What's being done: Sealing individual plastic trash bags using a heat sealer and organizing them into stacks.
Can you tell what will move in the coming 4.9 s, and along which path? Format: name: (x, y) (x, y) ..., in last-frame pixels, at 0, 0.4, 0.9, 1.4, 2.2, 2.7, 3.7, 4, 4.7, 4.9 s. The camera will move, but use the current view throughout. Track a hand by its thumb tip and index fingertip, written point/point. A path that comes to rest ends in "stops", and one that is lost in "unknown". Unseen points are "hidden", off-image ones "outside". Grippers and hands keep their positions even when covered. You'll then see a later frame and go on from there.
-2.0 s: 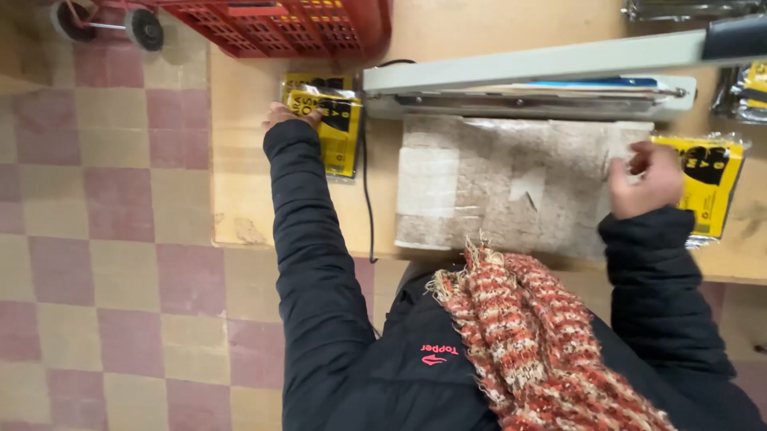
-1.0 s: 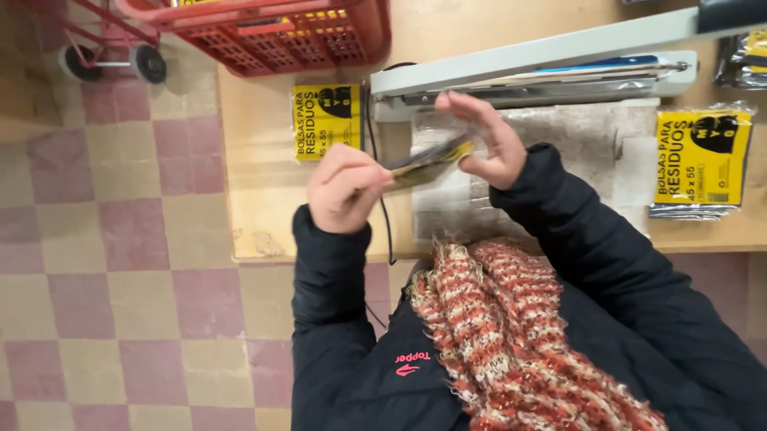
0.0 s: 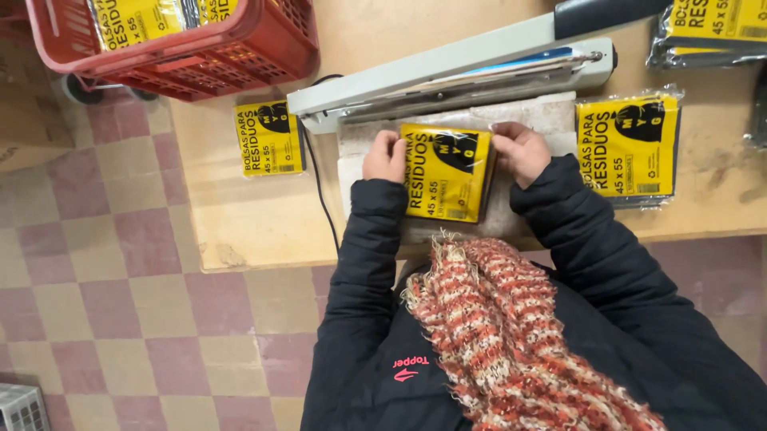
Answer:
yellow trash bag packet: (445, 174) (386, 185) (395, 166) (396, 143) (395, 143) (398, 142) (388, 131) (392, 133) stops
yellow trash bag packet: (453, 176) (460, 159) (495, 149) (494, 129) (488, 132) (487, 130) (494, 119) stops
grey heat sealer arm with black handle: (482, 50) (482, 50) (482, 50) (482, 50) (482, 50) (482, 50) (445, 64) (446, 61) stops
left hand: (403, 140)/(398, 138) (345, 211)/(343, 210) (351, 136)/(348, 138) (350, 116)/(345, 121) (348, 112)/(344, 119) (351, 114)/(346, 119) (332, 138)/(345, 151) (342, 142)/(358, 156) (367, 136)/(355, 157) (375, 141)/(350, 136)
right hand: (496, 137)/(490, 129) (510, 190)/(514, 185) (532, 79)/(537, 81) (540, 61)/(543, 60) (525, 58)/(531, 63) (529, 56)/(535, 54) (472, 58)/(493, 45) (475, 58)/(495, 44) stops

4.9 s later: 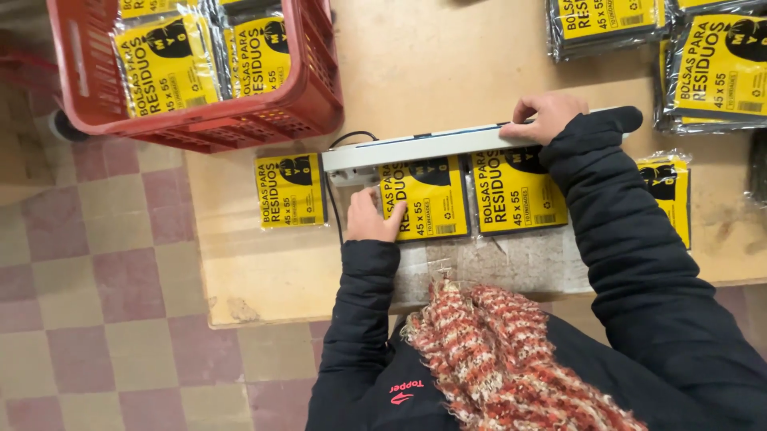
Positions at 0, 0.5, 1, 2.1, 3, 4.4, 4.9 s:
yellow trash bag packet: (423, 196) (425, 201) (424, 201) (448, 210) hidden hidden hidden
yellow trash bag packet: (520, 187) (520, 187) (513, 187) (453, 188) (460, 194) hidden hidden
grey heat sealer arm with black handle: (483, 139) (479, 155) (500, 133) stops
stack of yellow trash bag packets: (663, 200) (663, 200) (663, 200) (663, 200) (449, 205) (405, 193) (413, 213)
left hand: (401, 203)/(376, 197) (408, 206)/(378, 185) (394, 203)/(385, 204) (416, 193)/(403, 181) (450, 249)/(435, 244) (420, 219)/(400, 209) (427, 220)/(423, 208)
right hand: (504, 134)/(520, 123) (517, 123)/(528, 113) (546, 168)/(556, 171) (477, 206)/(488, 172) (431, 170)/(444, 162) (447, 183)/(458, 149) (442, 204)/(430, 192)

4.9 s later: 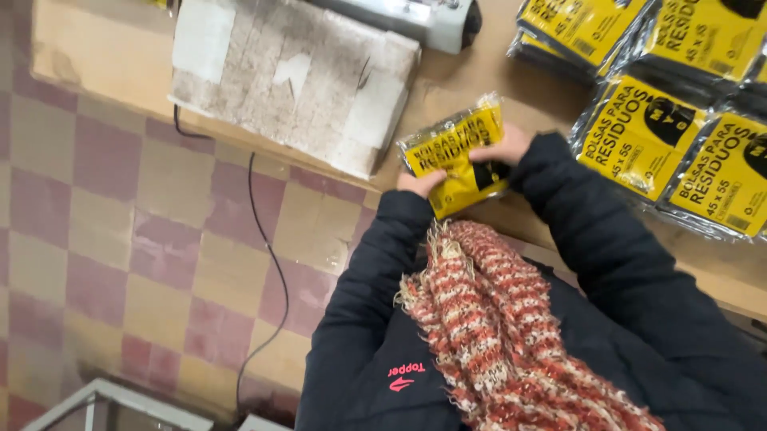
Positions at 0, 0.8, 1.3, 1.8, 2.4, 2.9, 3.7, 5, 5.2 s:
stack of yellow trash bag packets: (457, 159) (496, 258) (556, 318) outside outside outside outside hidden hidden
left hand: (443, 170)/(439, 154) (460, 236)/(449, 188) (409, 231)/(435, 180) outside (532, 27)/(523, 18) (500, 39)/(472, 59) (328, 159)/(288, 137) (292, 233)/(290, 232) (289, 227)/(287, 227)
right hand: (471, 158)/(459, 140) (509, 244)/(517, 213) (568, 186)/(523, 152) unknown

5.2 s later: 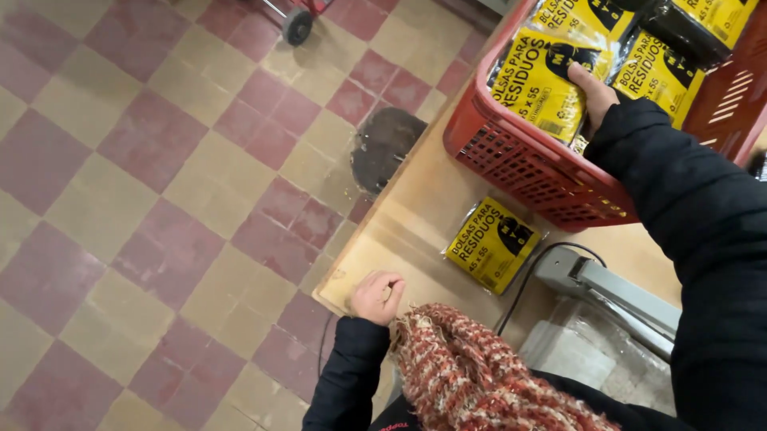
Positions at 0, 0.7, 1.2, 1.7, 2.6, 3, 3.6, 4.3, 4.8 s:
stack of yellow trash bag packets: (546, 84) (544, 67) (544, 85) (665, 209) (467, 273) (529, 300) stops
stack of yellow trash bag packets: (581, 14) (581, 14) (581, 14) (581, 14) (581, 14) (581, 14) (642, 76) (632, 104) (545, 155)
left hand: (402, 279)/(399, 278) (518, 125)/(517, 102) (553, 66)/(519, 53) (600, 184)/(584, 153) (426, 277)/(413, 246) (548, 233)/(544, 195) (679, 270)/(672, 239) (662, 274)/(656, 236) (527, 211)/(529, 200)
right hand: (571, 69)/(555, 76) (558, 86)/(528, 86) (556, 91)/(524, 89) (701, 209)/(650, 166) (540, 277)/(564, 241) (647, 101)/(634, 106) (689, 72)/(669, 73) (653, 99)/(657, 90) unknown

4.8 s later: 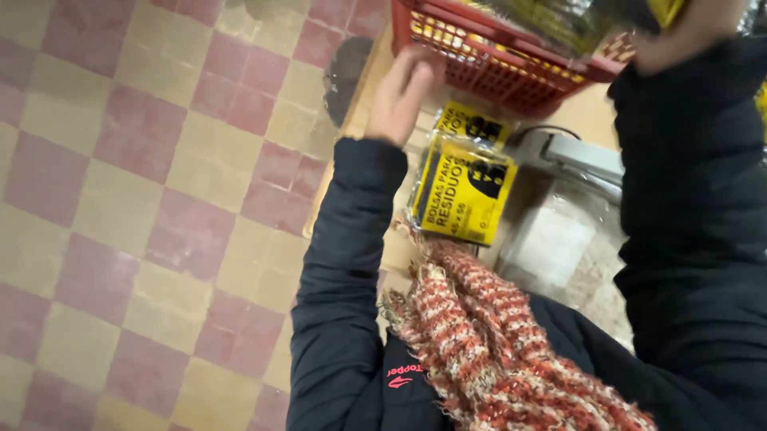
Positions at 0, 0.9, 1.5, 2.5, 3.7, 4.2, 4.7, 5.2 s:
stack of yellow trash bag packets: (473, 17) (367, 143) (374, 136) (374, 124) (393, 89) stops
yellow trash bag packet: hidden hidden (455, 166) (452, 173) (549, 212) (542, 202) (515, 165) (537, 158)
yellow trash bag packet: hidden hidden hidden hidden (581, 217) (600, 225) (611, 190) (626, 188)
left hand: (428, 71)/(435, 60) (332, 143)/(323, 119) (374, 111)/(344, 89) (358, 112)/(322, 93) (528, 181)/(532, 174) (543, 153)/(538, 151) (508, 122)/(498, 119) (530, 119)/(515, 122)

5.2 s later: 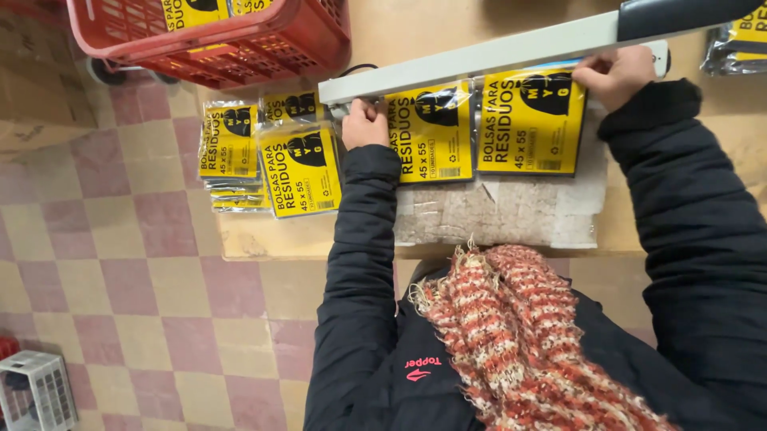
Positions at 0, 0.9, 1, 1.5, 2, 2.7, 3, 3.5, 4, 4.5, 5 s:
grey heat sealer arm with black handle: (539, 46) (539, 46) (539, 46) (539, 46) (539, 46) (491, 80) (490, 83) (499, 94) (496, 82) (506, 71) (518, 76)
stack of yellow trash bag packets: (231, 150) (231, 150) (231, 150) (231, 150) (231, 150) (231, 150) (231, 150) (231, 150) (215, 158) (208, 155) (208, 155)
yellow trash bag packet: (427, 133) (414, 152) (417, 147) (418, 149) (421, 146) stops
yellow trash bag packet: (531, 122) (520, 143) (526, 138) (527, 141) (524, 138) (529, 145) stops
left hand: (386, 105)/(374, 117) (486, 195)/(472, 146) (473, 192)/(452, 139) (469, 192)/(447, 134) (478, 186)/(456, 127) (498, 213)/(472, 208) (462, 227)/(434, 230) (394, 205)/(396, 221) (197, 177)/(199, 192) (210, 161)/(191, 168) (204, 151)/(182, 156)
right hand: (578, 69)/(583, 72) (542, 119)/(565, 100) (522, 158)/(535, 118) (513, 186)/(520, 131) (507, 184)/(514, 128) (533, 68)/(558, 42) (531, 71)/(559, 43) (540, 81)/(566, 52) (550, 73)/(576, 53) (564, 61)/(586, 46) (576, 66)/(599, 51)

